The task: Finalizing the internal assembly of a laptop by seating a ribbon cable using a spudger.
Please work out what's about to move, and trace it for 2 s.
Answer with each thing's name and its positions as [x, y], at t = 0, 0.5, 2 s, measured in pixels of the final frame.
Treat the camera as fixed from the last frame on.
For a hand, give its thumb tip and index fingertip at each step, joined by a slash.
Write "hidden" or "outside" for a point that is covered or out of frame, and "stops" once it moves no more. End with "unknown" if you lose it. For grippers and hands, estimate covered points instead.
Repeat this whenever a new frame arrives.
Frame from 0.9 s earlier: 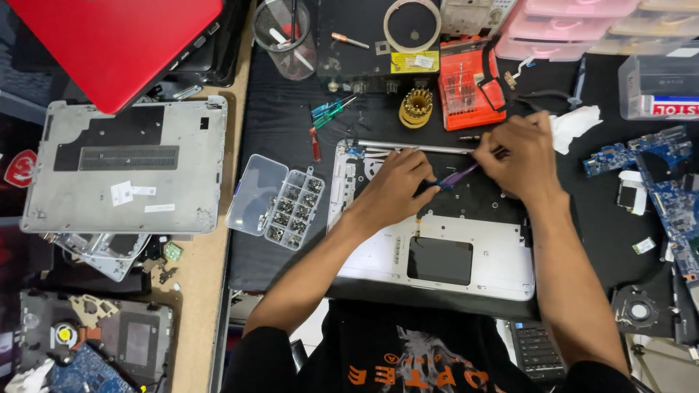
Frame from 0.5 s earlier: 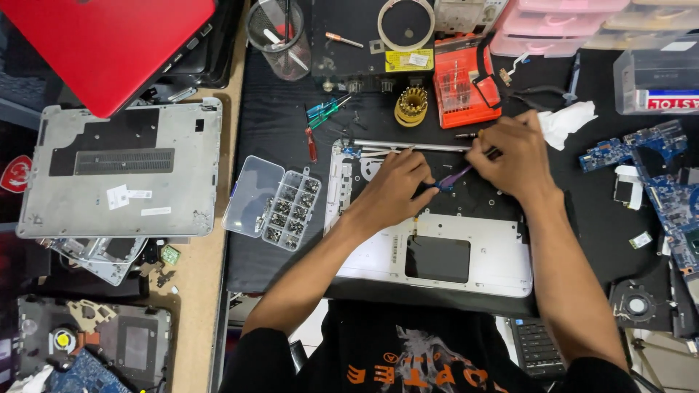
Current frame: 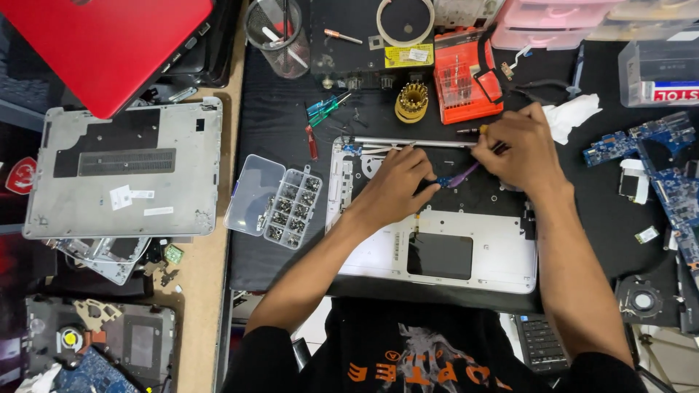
left hand: [435, 184]/[427, 184] [435, 185]/[428, 184] [440, 193]/[444, 164]

